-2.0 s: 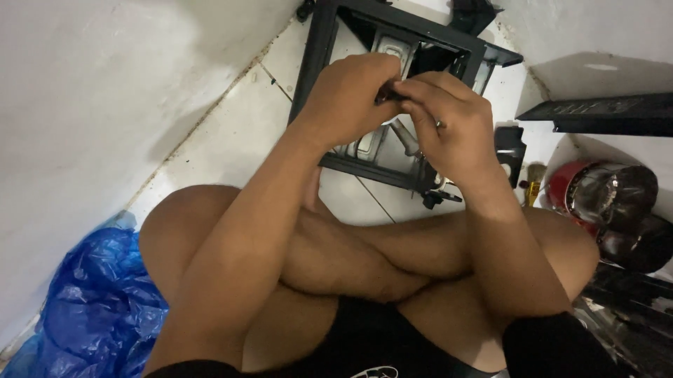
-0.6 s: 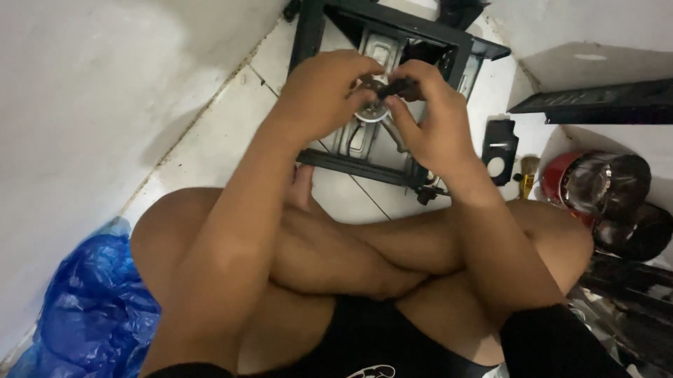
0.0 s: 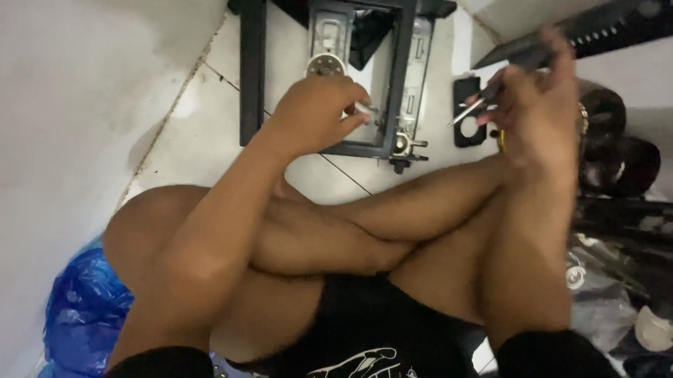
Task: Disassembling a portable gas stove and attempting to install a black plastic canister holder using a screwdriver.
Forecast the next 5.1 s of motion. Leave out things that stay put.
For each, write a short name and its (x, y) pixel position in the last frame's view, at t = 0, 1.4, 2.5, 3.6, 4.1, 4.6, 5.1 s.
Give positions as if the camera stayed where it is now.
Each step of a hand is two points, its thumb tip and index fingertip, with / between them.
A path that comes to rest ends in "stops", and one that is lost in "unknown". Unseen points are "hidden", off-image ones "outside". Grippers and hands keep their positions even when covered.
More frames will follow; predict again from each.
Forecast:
black-handled screwdriver: (488, 96) (460, 112) (446, 127) (445, 126) (445, 125) (454, 123) (449, 127)
left hand: (361, 117)/(361, 102) (382, 156)/(373, 137) (371, 157)/(372, 131) (372, 146)/(374, 143) (379, 155)/(377, 143) (381, 162)/(376, 141) (368, 171)/(372, 153)
right hand: (509, 74)/(546, 31) (454, 113)/(476, 99) (437, 132)/(450, 122) (439, 130)/(451, 119) (440, 129)/(454, 117) (448, 129)/(459, 114) (453, 133)/(450, 122)

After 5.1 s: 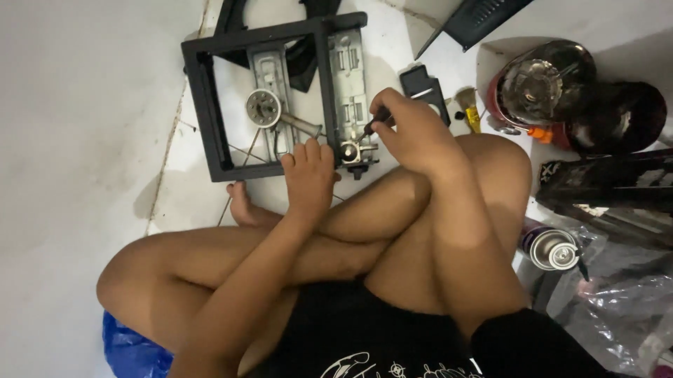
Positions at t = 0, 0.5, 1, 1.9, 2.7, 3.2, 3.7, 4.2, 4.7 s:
black-handled screwdriver: (375, 122) (385, 117) (386, 119) (373, 123) (367, 125) (372, 139) (368, 158) (364, 155) (363, 154)
left hand: (334, 178)/(324, 161) (330, 178)/(319, 160) (322, 166)/(319, 163) (340, 173)/(326, 153) (334, 174)/(337, 152) (327, 164)/(338, 147) stops
right hand: (380, 126)/(376, 116) (385, 125)/(382, 115) (388, 126)/(384, 116) (377, 131)/(371, 119) (370, 121)/(371, 110) (371, 143)/(378, 133) (371, 164)/(368, 148) (364, 160)/(368, 154) (362, 160)/(365, 148)

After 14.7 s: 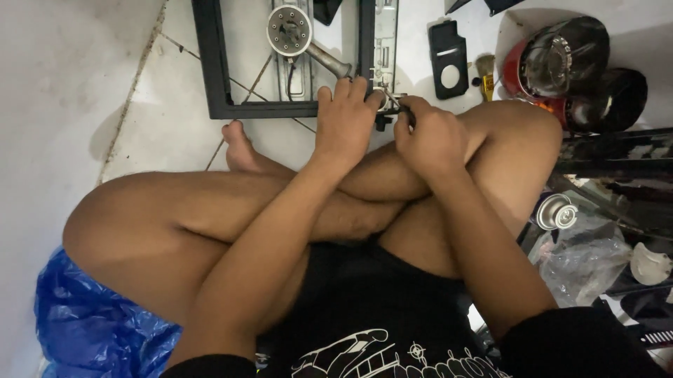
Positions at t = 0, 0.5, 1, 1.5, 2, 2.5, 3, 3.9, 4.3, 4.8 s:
black-handled screwdriver: (406, 113) (402, 112) (397, 108) (402, 108) (412, 114) (409, 117) (412, 112) (431, 76) (427, 76) (422, 79)
left hand: (362, 104)/(378, 93) (367, 103)/(376, 101) (360, 98)/(368, 113) (354, 101)/(362, 116) (356, 100)/(362, 116) (358, 99)/(362, 114) (360, 98)/(362, 114) (366, 117)/(364, 102) stops
right hand: (406, 117)/(407, 105) (401, 115)/(403, 104) (400, 115)/(398, 102) (402, 113)/(401, 100) (407, 117)/(404, 107) (405, 118)/(400, 109) (408, 111)/(402, 100) (431, 70)/(430, 70) (425, 68)/(426, 70) (407, 81)/(409, 76)

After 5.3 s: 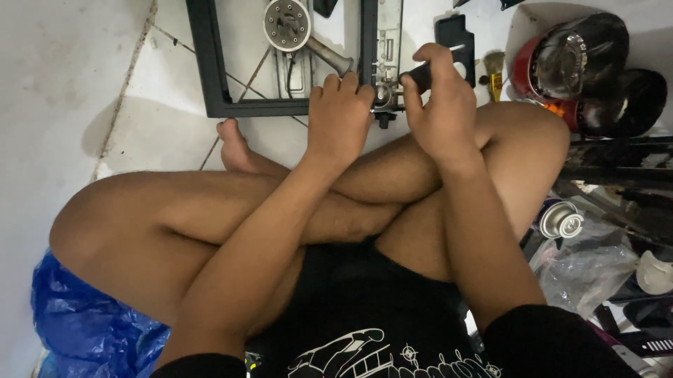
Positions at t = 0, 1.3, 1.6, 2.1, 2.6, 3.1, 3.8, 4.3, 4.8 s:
black-handled screwdriver: (417, 78) (434, 71) (440, 73) (432, 79) (406, 88) hidden hidden hidden hidden
left hand: (363, 115)/(364, 98) (365, 118)/(364, 99) (406, 104)/(404, 77) (409, 105)/(408, 95) (405, 94)/(399, 86) (407, 97)/(401, 89) (420, 117)/(418, 109) (419, 118)/(418, 110) (419, 121)/(427, 111)
right hand: (410, 80)/(421, 55) (453, 65)/(464, 47) (472, 57)/(464, 50) (463, 56)/(455, 52) (415, 63)/(397, 90) (390, 98)/(385, 120) (391, 88)/(372, 102) (394, 83)/(374, 103) (395, 96)/(392, 124)

